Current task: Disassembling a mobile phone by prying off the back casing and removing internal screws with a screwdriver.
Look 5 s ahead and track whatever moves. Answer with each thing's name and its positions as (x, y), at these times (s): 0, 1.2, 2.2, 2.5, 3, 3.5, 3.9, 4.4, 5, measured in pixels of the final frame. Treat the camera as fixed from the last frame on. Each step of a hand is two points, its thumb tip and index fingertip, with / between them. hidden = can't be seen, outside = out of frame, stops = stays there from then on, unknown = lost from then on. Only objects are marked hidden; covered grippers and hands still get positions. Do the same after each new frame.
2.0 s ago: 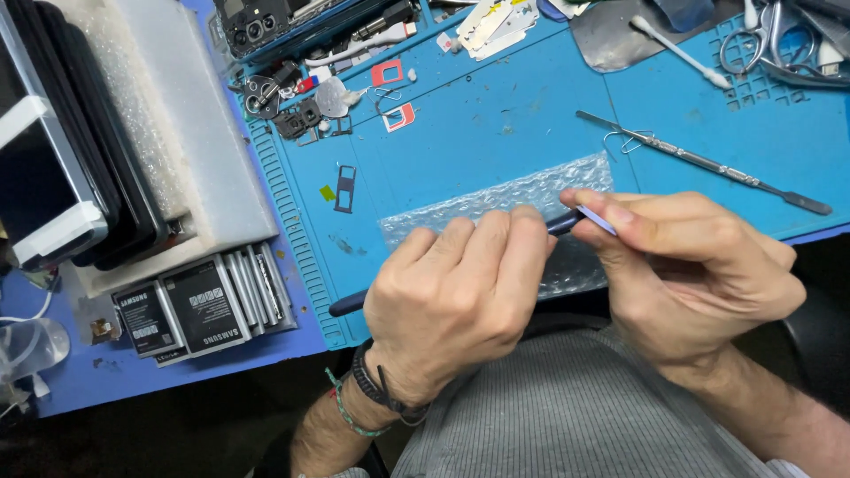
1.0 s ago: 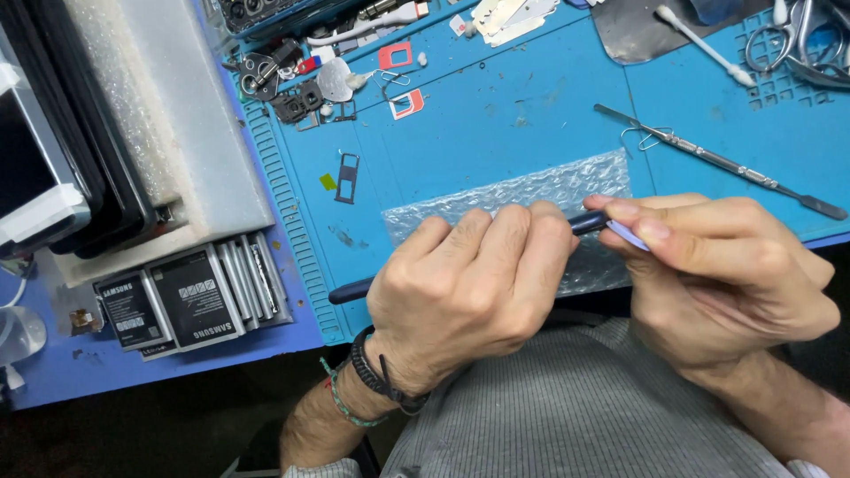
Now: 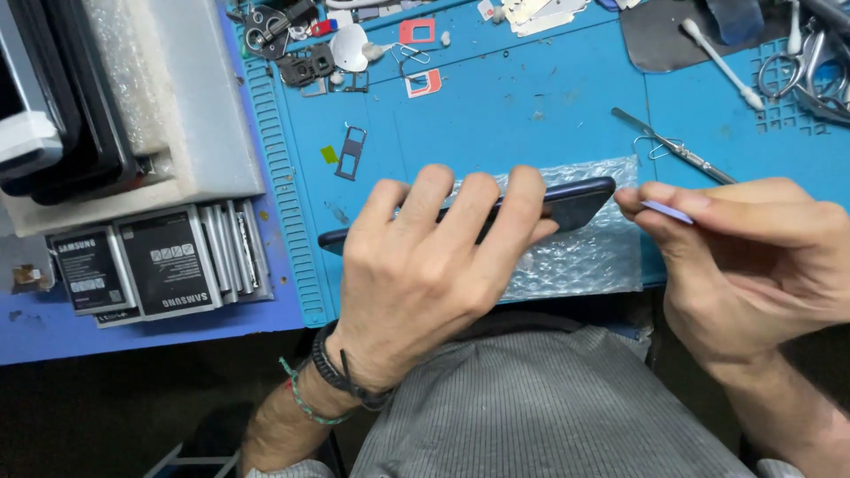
dark blue smartphone body: (467, 219) (449, 230) (453, 238) (457, 236) (453, 234) (443, 241) (445, 244) (445, 246) (439, 250)
dark blue phone back cover: (467, 212) (449, 227) (452, 235) (456, 233) (453, 231) (443, 238) (444, 240) (444, 241) (438, 246)
lilac plastic pry pick: (667, 211) (668, 222) (678, 228) (690, 231) (681, 237) (668, 229) (657, 218) (608, 232) (556, 257)
left hand: (567, 215)/(521, 176) (470, 220)/(514, 205) (547, 239)/(543, 198) (549, 237)/(543, 214) (512, 208)/(543, 212) (499, 221)/(533, 226) (537, 241)/(537, 218) (525, 231)/(534, 222) (467, 250)/(400, 247)
right hand: (646, 194)/(672, 203) (651, 212)/(688, 222) (662, 218)/(699, 224) (677, 224)/(698, 240) (666, 230)/(689, 240) (653, 226)/(683, 228) (648, 217)/(669, 217) (617, 236)/(618, 235) (565, 266)/(554, 258)

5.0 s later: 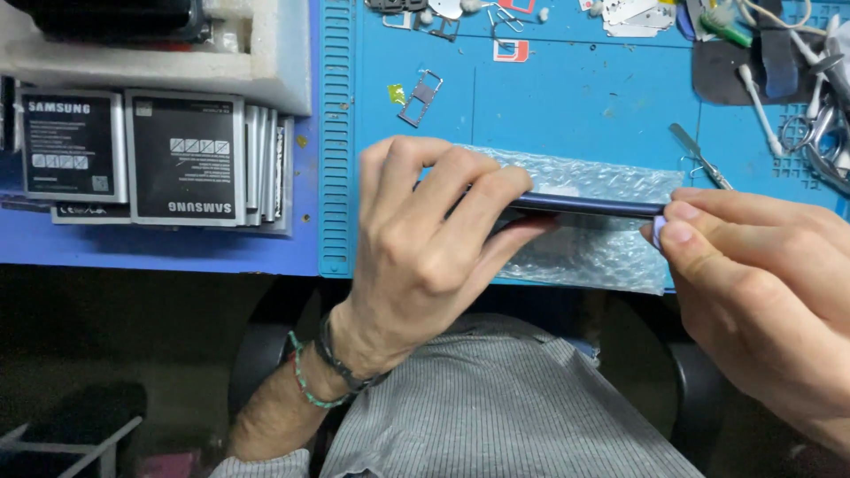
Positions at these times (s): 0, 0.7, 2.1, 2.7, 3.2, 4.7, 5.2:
dark blue smartphone body: (545, 204) (528, 204) (445, 222) (506, 215) (574, 207) (772, 217) (785, 200)
dark blue phone back cover: (545, 200) (527, 200) (444, 218) (505, 210) (574, 201) (774, 210) (787, 195)
lilac plastic pry pick: (659, 232) (578, 223) (463, 238) (434, 253) (704, 223) (844, 236) outside
left hand: (561, 214)/(516, 189) (546, 209)/(510, 191) (462, 213)/(436, 218) (458, 210)/(450, 214) (590, 245)/(599, 188) outside/(770, 197) (802, 192)/(733, 189)
right hand: (661, 244)/(664, 230) (599, 231)/(582, 223) (475, 237)/(469, 237) (449, 234)/(451, 242) (689, 194)/(721, 226) (802, 213)/outside outside

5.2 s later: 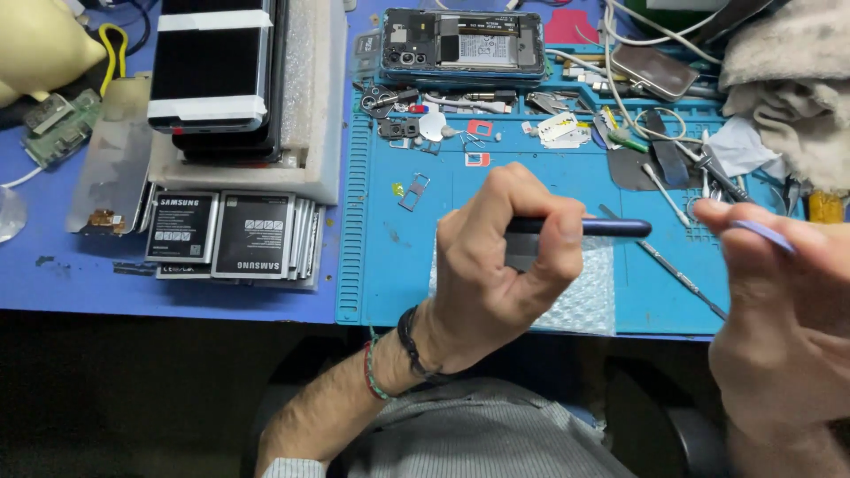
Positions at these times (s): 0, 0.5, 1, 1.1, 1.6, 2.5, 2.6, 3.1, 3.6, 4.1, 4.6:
dark blue smartphone body: (578, 228) (595, 230) (590, 226) (590, 231) (595, 237) (635, 227) (668, 232) (538, 258) (555, 248) (567, 253) (562, 255)
dark blue phone back cover: (578, 226) (595, 227) (590, 224) (590, 229) (595, 234) (635, 215) (668, 223) (539, 255) (556, 245) (567, 251) (562, 252)
lilac plastic pry pick: (762, 235) (689, 252) (678, 256) (676, 259) (627, 255) (715, 232) (765, 242) (617, 277) (622, 271) (623, 276) (631, 283)
left hand: (574, 221)/(561, 226) (593, 217)/(579, 219) (584, 208)/(565, 223) (584, 212)/(566, 224) (577, 220)/(572, 227) (591, 240)/(616, 209) (624, 239)/(656, 203) (625, 255)/(585, 249) (638, 248)/(589, 247) (647, 257)/(596, 248) (644, 259)/(596, 252)
right hand: (729, 242)/(774, 244) (667, 245)/(715, 256) (657, 249)/(701, 264) (663, 253)/(692, 268) (652, 285)/(634, 250) (707, 234)/(741, 241) (733, 242)/(771, 247) (604, 271)/(627, 275) (608, 266)/(632, 280) (614, 264)/(632, 279) (612, 273)/(639, 289)

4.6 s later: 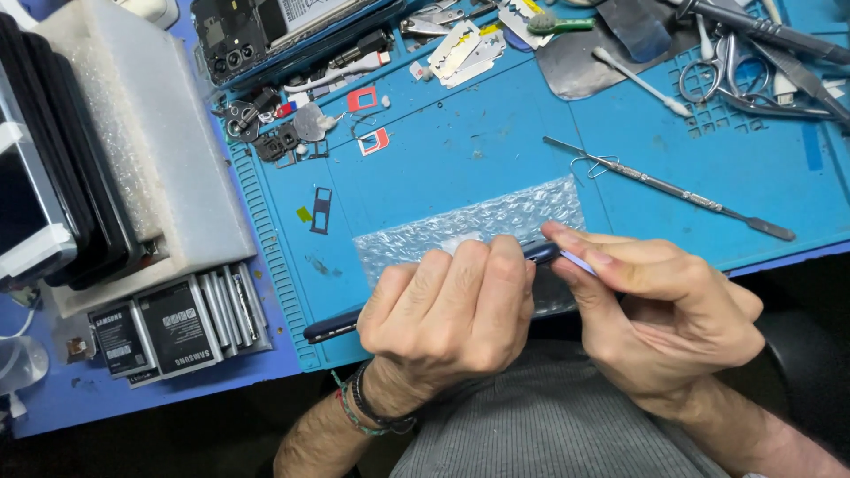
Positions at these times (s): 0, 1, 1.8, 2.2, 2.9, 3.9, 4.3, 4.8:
dark blue smartphone body: (432, 291) (429, 296) (426, 290) (423, 293) (412, 299) (416, 311) (406, 354) (485, 324)
dark blue phone back cover: (432, 287) (427, 293) (424, 285) (421, 288) (407, 297) (410, 311) (397, 351) (479, 328)
lilac plastic pry pick: (578, 262) (583, 272) (589, 270) (608, 276) (529, 285) (368, 380) (666, 100) (621, 132)
left hand: (532, 274)/(500, 251) (501, 258)/(501, 274) (495, 244)/(499, 277) (501, 242)/(496, 280) (496, 267)/(484, 272) (357, 308)/(376, 304) (349, 359)/(373, 355) outside
right hand: (552, 253)/(589, 269) (563, 261)/(602, 276) (572, 276)/(588, 267) (633, 284)/(582, 279) (587, 296)/(547, 280) (429, 368)/(417, 350) (677, 114)/(671, 65) (524, 293)/(481, 254)

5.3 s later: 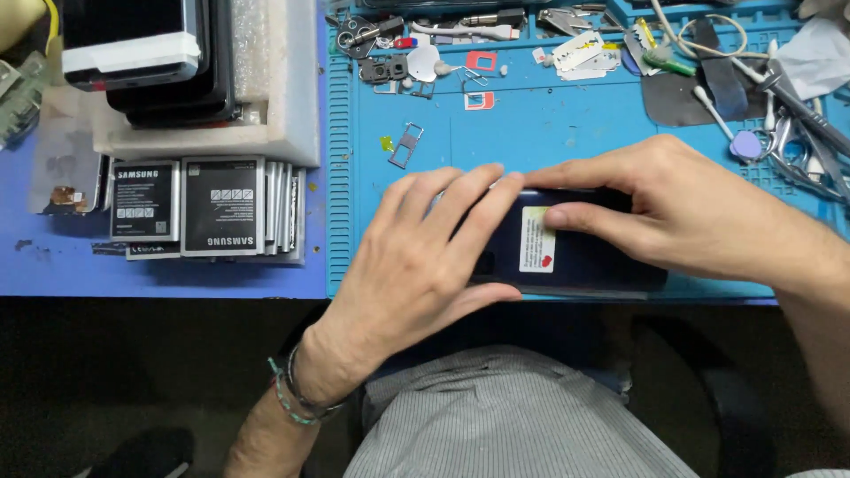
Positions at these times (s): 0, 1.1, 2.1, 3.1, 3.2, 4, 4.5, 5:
dark blue smartphone body: (551, 242) (550, 227) (550, 227) (550, 227) (550, 227) (550, 227) (565, 230) (540, 236)
dark blue phone back cover: (551, 242) (585, 311) (514, 353) (367, 252) (364, 250) (384, 171) stops
left hand: (516, 300)/(519, 184) (456, 286)/(489, 284) (503, 371)/(522, 352) (309, 285)/(318, 302) (308, 286)/(314, 302) (458, 281)/(430, 216) (506, 285)/(517, 176) (492, 281)/(507, 172)
right hand: (554, 227)/(523, 194) (673, 354)/(649, 251) (613, 398)/(602, 379) (431, 127)/(413, 129) (460, 116)/(423, 120) unknown

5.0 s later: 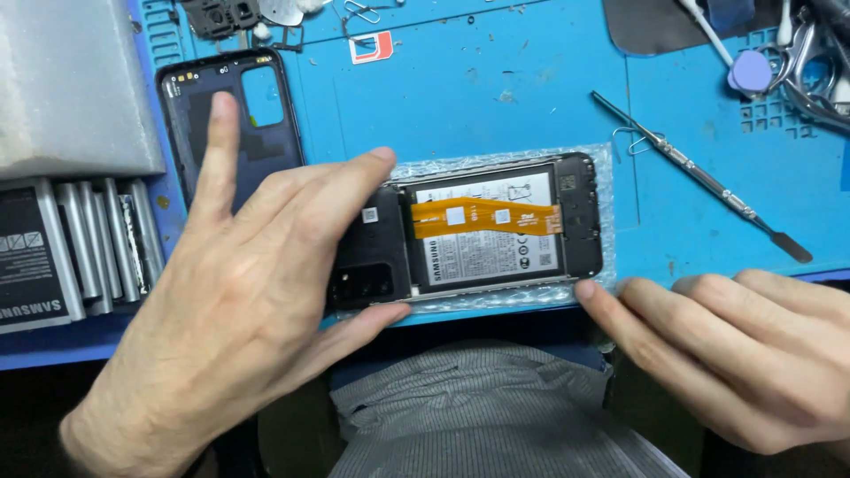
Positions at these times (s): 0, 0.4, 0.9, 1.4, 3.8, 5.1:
dark blue smartphone body: (462, 231) (456, 229) (497, 218) (505, 217) (477, 204) (477, 204)
bubble wrap sheet: (478, 232) (474, 232) (510, 219) (511, 210) stops
dark precision screwdriver: hidden hidden hidden hidden (654, 210) (642, 243)
left hand: (407, 298)/(378, 158) (405, 296)/(363, 162) (436, 283)/(391, 149) (441, 306)/(385, 146) (408, 283)/(311, 160) (407, 292)/(303, 169)
right hand: (645, 345)/(596, 284) (651, 337)/(613, 280) (662, 323)/(666, 280) (673, 316)/(660, 256) (669, 209)/(644, 206) (609, 260)/(576, 219)

